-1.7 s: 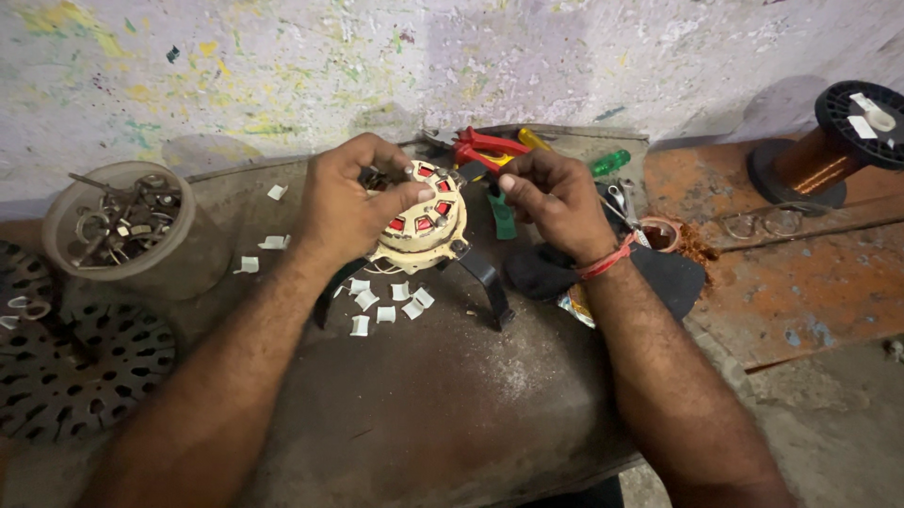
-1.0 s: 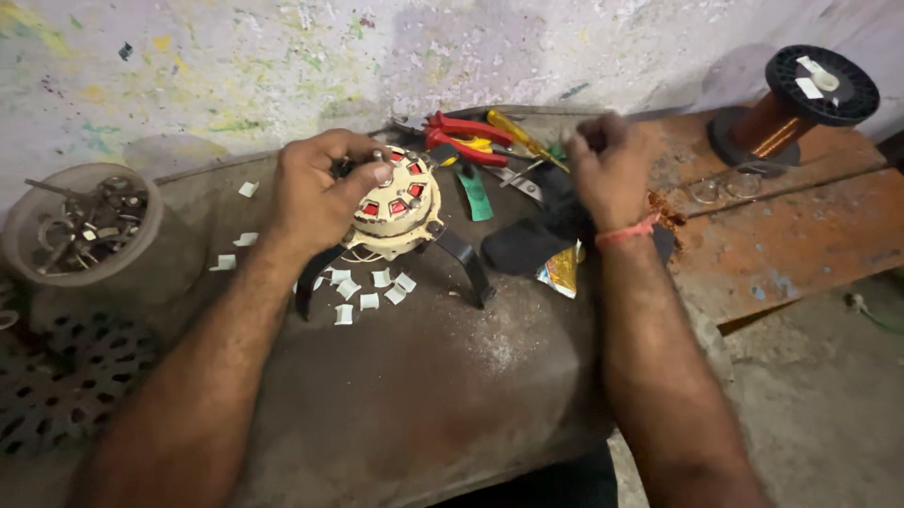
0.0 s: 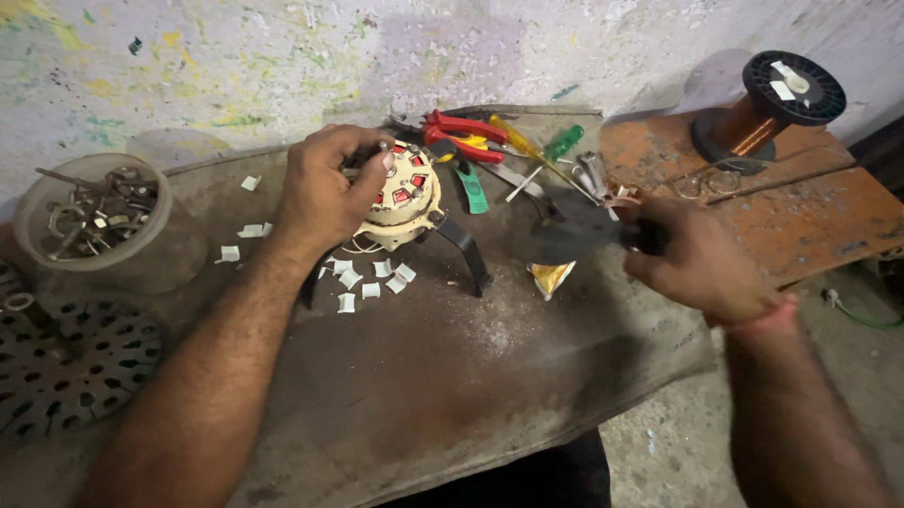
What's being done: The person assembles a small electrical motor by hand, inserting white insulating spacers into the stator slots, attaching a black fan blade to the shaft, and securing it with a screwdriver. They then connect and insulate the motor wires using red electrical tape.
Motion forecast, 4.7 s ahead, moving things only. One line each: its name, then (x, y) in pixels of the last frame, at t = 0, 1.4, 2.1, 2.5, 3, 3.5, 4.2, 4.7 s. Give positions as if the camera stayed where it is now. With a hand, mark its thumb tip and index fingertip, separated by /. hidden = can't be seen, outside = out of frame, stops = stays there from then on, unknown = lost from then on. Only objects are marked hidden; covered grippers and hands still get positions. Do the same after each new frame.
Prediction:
black three-blade fan: (593, 230) (360, 86) (304, 92) (346, 110) (371, 116) (373, 135) (392, 132) (394, 140)
left hand: (384, 158)/(378, 140) (327, 179)/(317, 97) (289, 181)/(300, 77) (326, 168)/(330, 119) (338, 154)/(351, 139) (358, 180)/(352, 128) (355, 169)/(369, 127) (359, 176)/(374, 136)
right hand: (635, 262)/(634, 226) (511, 37)/(509, 23) (385, 184)/(383, 147) (375, 185)/(382, 156) (378, 176)/(382, 158) (391, 167)/(388, 143) (383, 176)/(384, 142) (381, 183)/(380, 158)

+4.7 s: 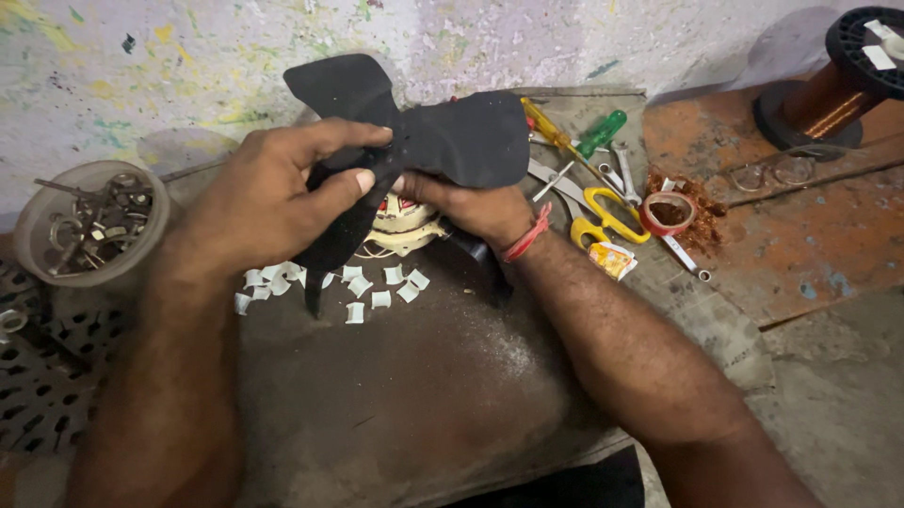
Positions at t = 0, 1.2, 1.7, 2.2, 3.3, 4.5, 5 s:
green-handled screwdriver: (582, 152) (582, 152) (582, 152) (582, 152) (576, 167) (542, 280) (514, 258)
left hand: (364, 180)/(383, 133) (369, 178)/(380, 128) (366, 181)/(376, 130) (368, 179)/(378, 128) (382, 179)/(392, 133) (380, 170)/(389, 127) (385, 180)/(394, 138)
right hand: (392, 185)/(392, 156) (399, 181)/(398, 151) (397, 178)/(396, 148) (404, 192)/(400, 135) (599, 154)/(588, 136) (569, 324)/(584, 311) (537, 289)/(564, 282)

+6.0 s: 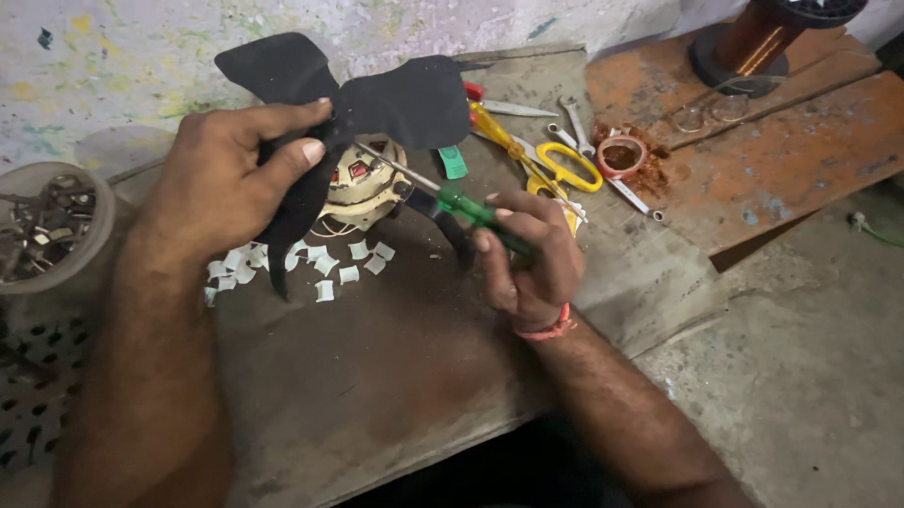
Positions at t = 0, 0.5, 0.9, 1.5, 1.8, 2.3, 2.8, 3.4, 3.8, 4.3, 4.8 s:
green-handled screwdriver: (448, 199) (448, 200) (435, 201) (430, 211) (430, 215) (433, 214) (433, 208) (437, 212) (428, 217) (430, 214) (439, 212)
left hand: (317, 147)/(321, 105) (319, 147)/(325, 110) (319, 146)/(324, 107) (320, 145)/(326, 106) (322, 145)/(328, 107) (323, 146)/(327, 110) (323, 143)/(329, 105) (320, 148)/(322, 108) (239, 104)/(236, 122) (281, 137)/(304, 148) (295, 123)/(295, 128)
right hand: (482, 225)/(508, 215) (475, 222)/(502, 213) (468, 229)/(477, 208) (468, 245)/(475, 216) (464, 250)/(482, 219) (463, 244)/(477, 215) (465, 236)/(485, 204) (456, 245)/(475, 214) (442, 242)/(450, 206) (459, 240)/(445, 197) (460, 233)/(457, 201)

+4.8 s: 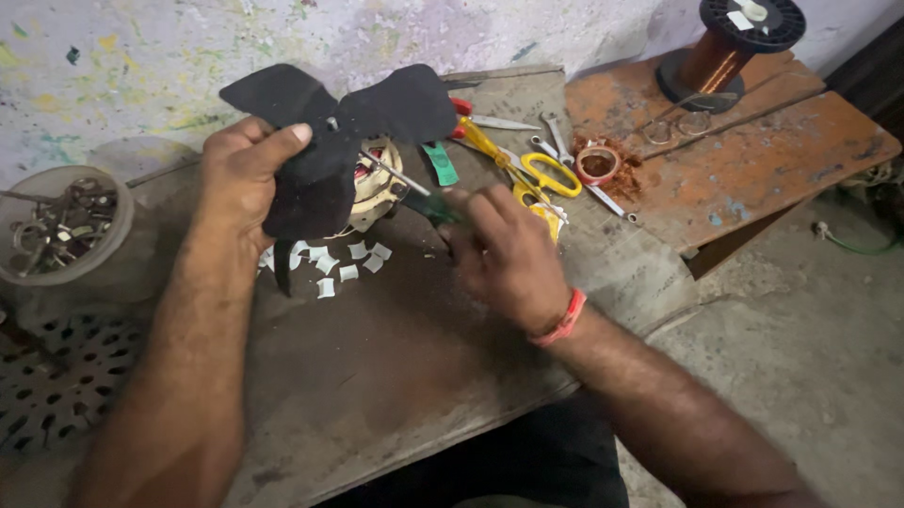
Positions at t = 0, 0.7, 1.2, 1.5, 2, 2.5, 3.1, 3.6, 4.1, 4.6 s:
green-handled screwdriver: (431, 199) (428, 199) (419, 204) (453, 257) (424, 285) (424, 285) (424, 285) (424, 285) (451, 282) (440, 212)
left hand: (300, 133)/(299, 139) (306, 135)/(326, 144) (301, 141)/(314, 156) (291, 140)/(309, 146) (288, 141)/(315, 150) (279, 144)/(312, 149) (287, 138)/(295, 159) (282, 136)/(317, 133) (283, 135)/(317, 132) (278, 137)/(315, 150)
right hand: (450, 226)/(447, 196) (447, 231)/(445, 197) (436, 239)/(439, 208) (485, 282)/(476, 257) (434, 233)/(436, 212) (360, 145)/(324, 112) (360, 152)/(344, 120) (419, 253)/(411, 224) (466, 304)/(458, 282) (448, 247)/(446, 219)

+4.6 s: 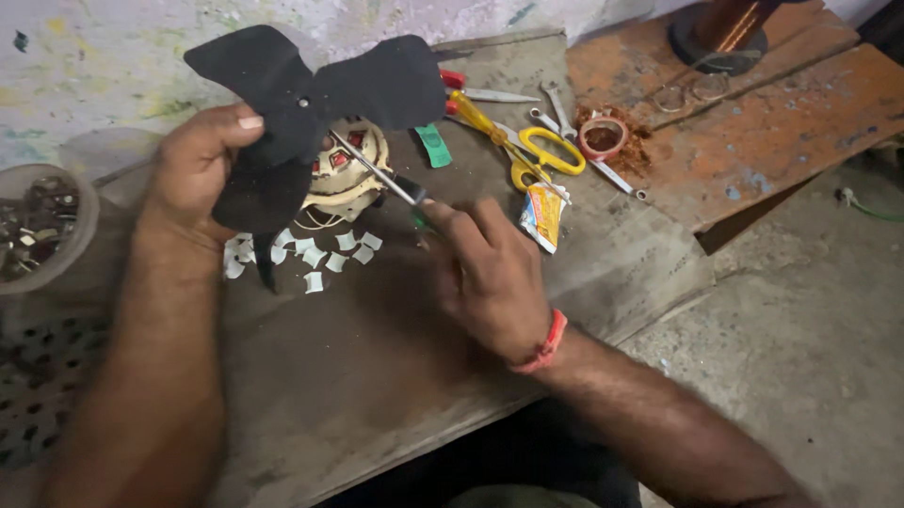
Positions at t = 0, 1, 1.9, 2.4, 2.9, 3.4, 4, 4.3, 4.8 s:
green-handled screwdriver: (414, 206) (410, 202) (413, 188) (415, 186) (415, 185) (415, 173) (416, 177) (417, 168) (389, 198)
left hand: (244, 120)/(288, 134) (250, 126)/(290, 137) (254, 125)/(298, 130) (250, 119)/(295, 135) (254, 108)/(292, 128) (270, 102)/(298, 114) (278, 108)/(300, 129) (273, 103)/(291, 120) (272, 121)/(296, 135)
right hand: (433, 239)/(429, 209) (425, 230)/(425, 196) (418, 209)/(440, 207) (428, 204)/(444, 198) (425, 205)/(448, 176) (429, 191)/(457, 179) (415, 191)/(455, 186) (418, 171)/(451, 182) (405, 217)/(431, 204)

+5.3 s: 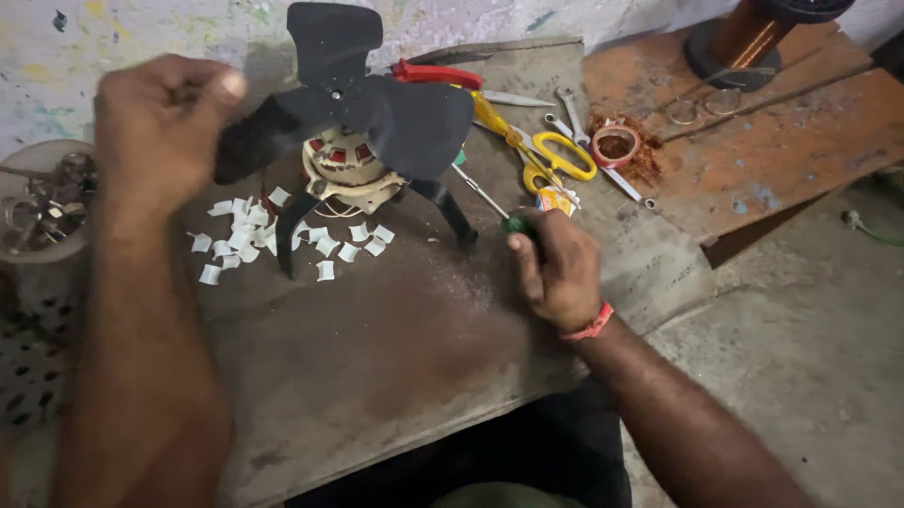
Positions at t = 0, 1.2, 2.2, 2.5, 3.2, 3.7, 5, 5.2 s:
green-handled screwdriver: (508, 219) (547, 186) (540, 199) (541, 199) (537, 199) stops
left hand: (242, 74)/(234, 69) (114, 203)/(100, 172) (240, 150)/(209, 121) (283, 190)/(214, 134) (310, 180)/(298, 161) (301, 194)/(315, 202) (291, 132)/(305, 129) (306, 138)/(323, 138)
right hand: (515, 234)/(521, 219) (576, 196)/(570, 197) (564, 198)/(559, 198) (564, 198)/(561, 199) (560, 198)/(555, 198) (559, 199)/(555, 198) (555, 197)/(550, 202) (554, 196)/(548, 202)

